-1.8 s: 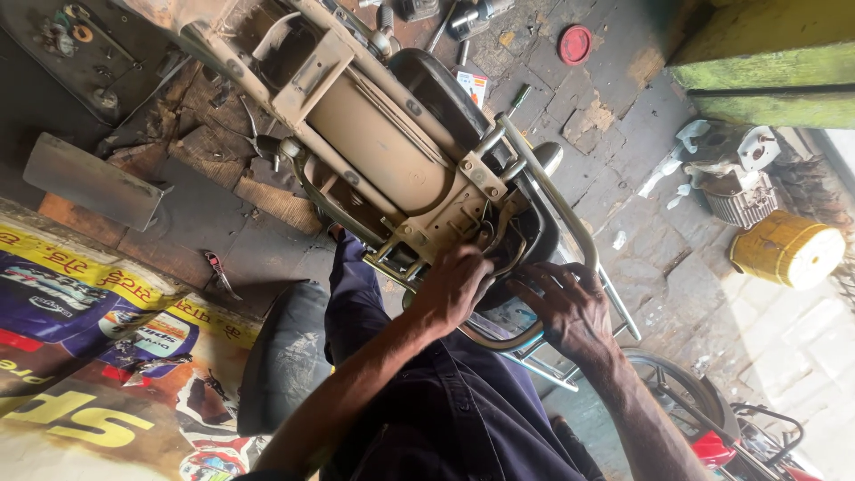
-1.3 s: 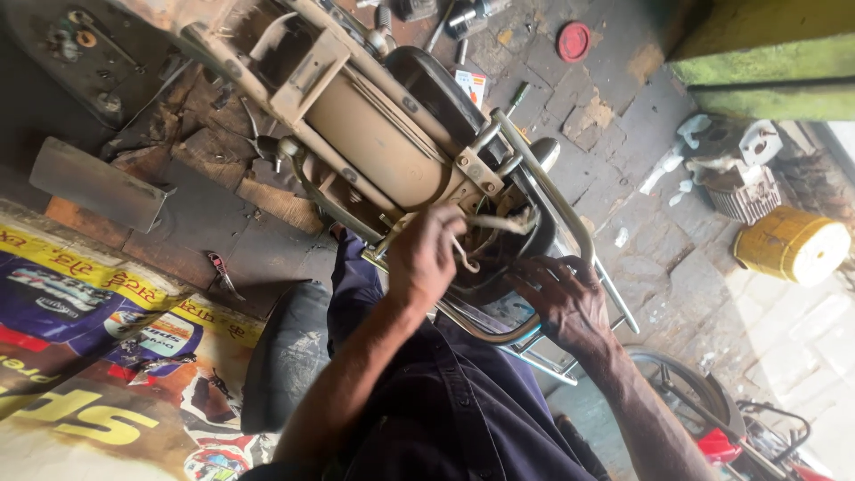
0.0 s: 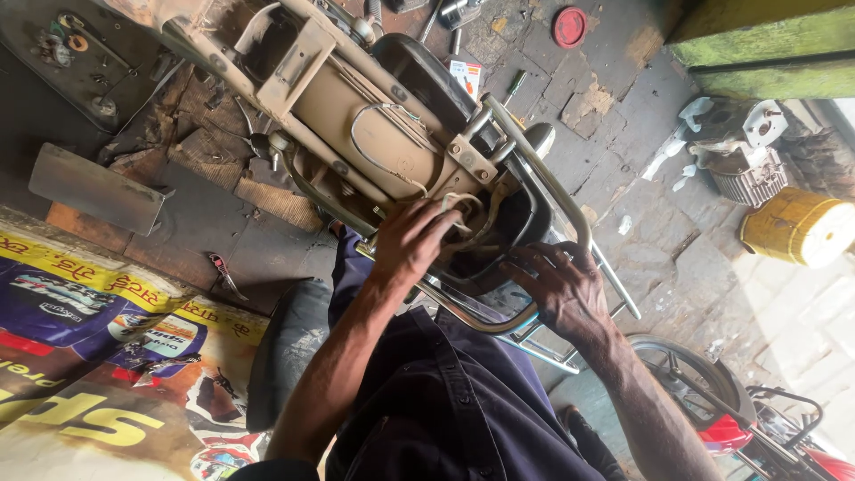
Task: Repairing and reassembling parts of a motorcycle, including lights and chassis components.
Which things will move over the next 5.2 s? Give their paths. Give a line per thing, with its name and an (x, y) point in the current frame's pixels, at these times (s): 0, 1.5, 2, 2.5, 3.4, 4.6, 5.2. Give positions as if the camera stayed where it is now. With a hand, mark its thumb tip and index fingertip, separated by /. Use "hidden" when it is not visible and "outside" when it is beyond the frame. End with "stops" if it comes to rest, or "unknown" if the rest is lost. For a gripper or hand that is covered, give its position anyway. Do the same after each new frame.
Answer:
dusty beige wiring harness: (457, 208) (445, 217) (473, 200) (436, 216) (437, 205) (447, 236) (429, 244)
left hand: (442, 217)/(454, 214) (441, 231)/(447, 220) (474, 175)/(479, 168) (404, 208)/(404, 206) (489, 239)/(491, 212) (454, 274)/(454, 252) (435, 272)/(428, 262)
right hand: (528, 280)/(505, 268) (529, 281)/(505, 269) (526, 281)/(503, 266) (527, 280)/(505, 266) (526, 280)/(505, 266) (516, 277)/(494, 262) (511, 278)/(489, 263)

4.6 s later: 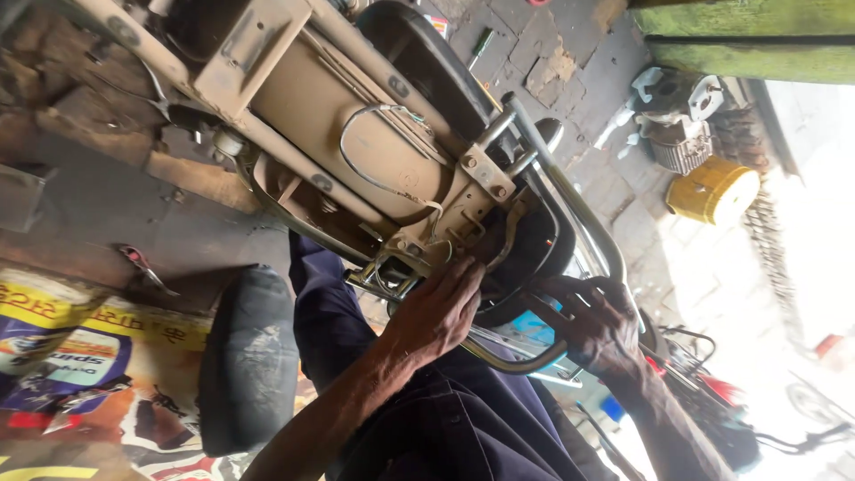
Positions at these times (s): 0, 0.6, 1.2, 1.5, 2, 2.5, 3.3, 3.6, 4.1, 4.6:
dusty beige wiring harness: (465, 257) (455, 276) (487, 305) (512, 303) (547, 319) (532, 331) (431, 277) (495, 254) (515, 241) (518, 248)
left hand: (475, 301)/(473, 276) (464, 311)/(455, 298) (457, 368)/(445, 356) (526, 343)/(516, 336) (588, 356)/(586, 352) (504, 434)/(504, 429) (344, 287)/(339, 281) (469, 291)/(486, 280) (513, 293)/(522, 259) (510, 280)/(516, 262)
right hand: (548, 308)/(526, 294) (542, 308)/(520, 294) (550, 304)/(529, 293) (552, 309)/(533, 293) (546, 310)/(535, 300) (554, 312)/(534, 297) (552, 311)/(532, 296) (553, 312)/(533, 296) (552, 313)/(533, 298) (583, 328)/(548, 300)

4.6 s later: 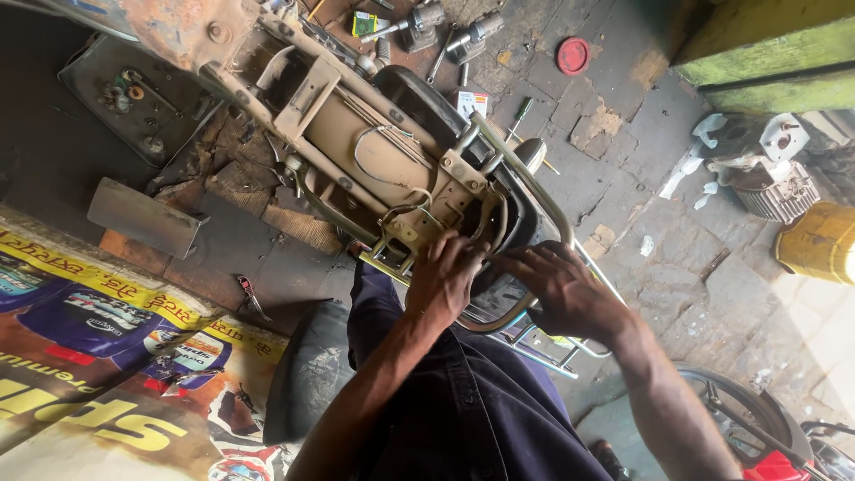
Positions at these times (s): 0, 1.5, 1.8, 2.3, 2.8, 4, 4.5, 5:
dusty beige wiring harness: (478, 230) (471, 214) (476, 216) (479, 216) (482, 216) (403, 192) (402, 225) (418, 206)
left hand: (474, 258)/(477, 242) (464, 227)/(467, 218) (465, 221)/(469, 223) (462, 217)/(467, 229) (459, 214)/(459, 230) (302, 148)/(302, 141) (335, 195)/(332, 183) (443, 224)/(441, 220)
right hand: (535, 295)/(493, 264) (507, 217)/(504, 212) (504, 216)/(501, 215) (491, 236)/(500, 237) (491, 243)/(500, 244) (503, 260)/(499, 235) (505, 253)/(500, 223) (501, 246)/(500, 223)

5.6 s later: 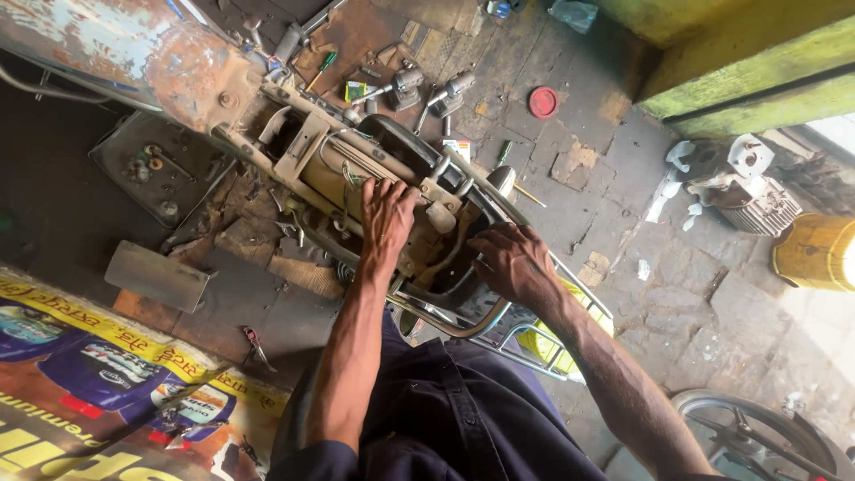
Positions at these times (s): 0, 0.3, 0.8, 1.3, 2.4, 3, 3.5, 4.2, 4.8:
dusty beige wiring harness: (412, 203) (418, 215) (410, 204) (406, 213) (389, 212) (382, 205) (398, 215) (377, 188) (375, 186)
left hand: (407, 195)/(411, 197) (424, 227)/(434, 207) (448, 226)/(458, 209) (423, 235)/(442, 206) (389, 231)/(401, 213) (376, 205)/(384, 190) (415, 245)/(417, 202) (420, 208)/(418, 193) (420, 210)/(417, 191)
right hand: (476, 263)/(473, 241) (476, 261)/(473, 238) (477, 259)/(474, 236) (478, 259)/(475, 238) (479, 251)/(476, 233) (477, 250)/(474, 230) (474, 246)/(470, 229) stops

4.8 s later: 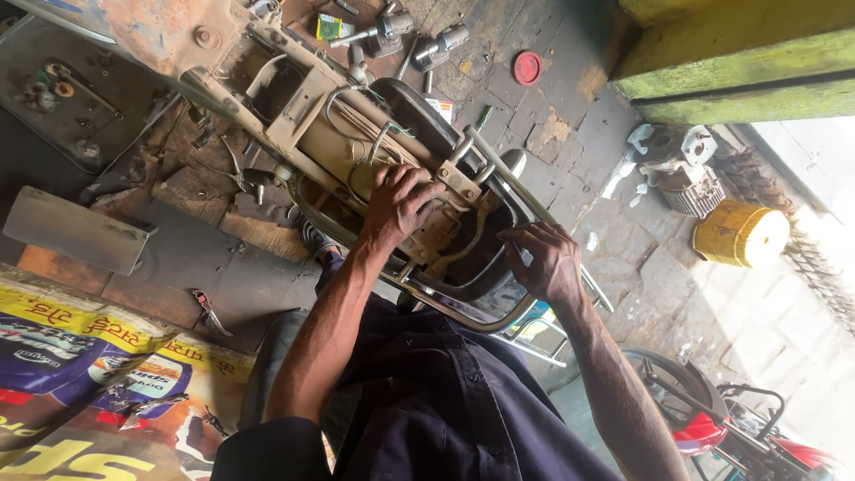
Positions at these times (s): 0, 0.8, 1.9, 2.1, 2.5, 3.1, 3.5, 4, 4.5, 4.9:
dusty beige wiring harness: (390, 174) (389, 171) (387, 165) (388, 166) (398, 187) (394, 189) (394, 189) (394, 189) (386, 185) (397, 207)
left hand: (440, 203)/(440, 184) (435, 203)/(440, 184) (436, 198)/(441, 179) (438, 196)/(439, 176) (406, 209)/(402, 194) (327, 203)/(329, 188) (354, 203)/(346, 181) (351, 190)/(343, 175) (359, 185)/(346, 175) (368, 214)/(361, 197)
right hand: (512, 248)/(504, 235) (515, 244)/(506, 227) (506, 235)/(505, 226) (505, 233)/(505, 221) (508, 232)/(511, 222) (514, 229)/(510, 218) stops

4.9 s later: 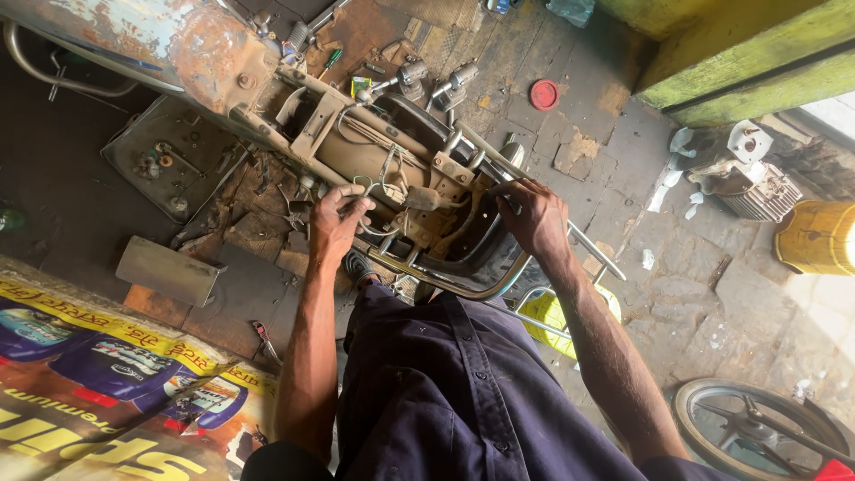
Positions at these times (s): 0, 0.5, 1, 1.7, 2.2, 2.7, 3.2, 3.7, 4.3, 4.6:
dusty beige wiring harness: (390, 191) (396, 190) (397, 188) (393, 190) (386, 198) (384, 206) (382, 204) (375, 208) stops
left hand: (367, 201)/(362, 189) (365, 197)/(364, 184) (357, 184)/(358, 170) (386, 195)/(379, 196) (371, 204)/(368, 204) (375, 212)/(365, 212) (371, 208)/(371, 207) (336, 211)/(315, 203) (404, 224)/(402, 211) (435, 279)/(432, 266)
right hand: (501, 202)/(495, 190) (501, 202)/(495, 190) (500, 201)/(494, 190) (500, 200)/(495, 189) (498, 202)/(493, 190) (497, 203)/(491, 190) (497, 200)/(491, 189) (498, 198)/(491, 187) (506, 214)/(504, 204) (494, 226)/(491, 207)

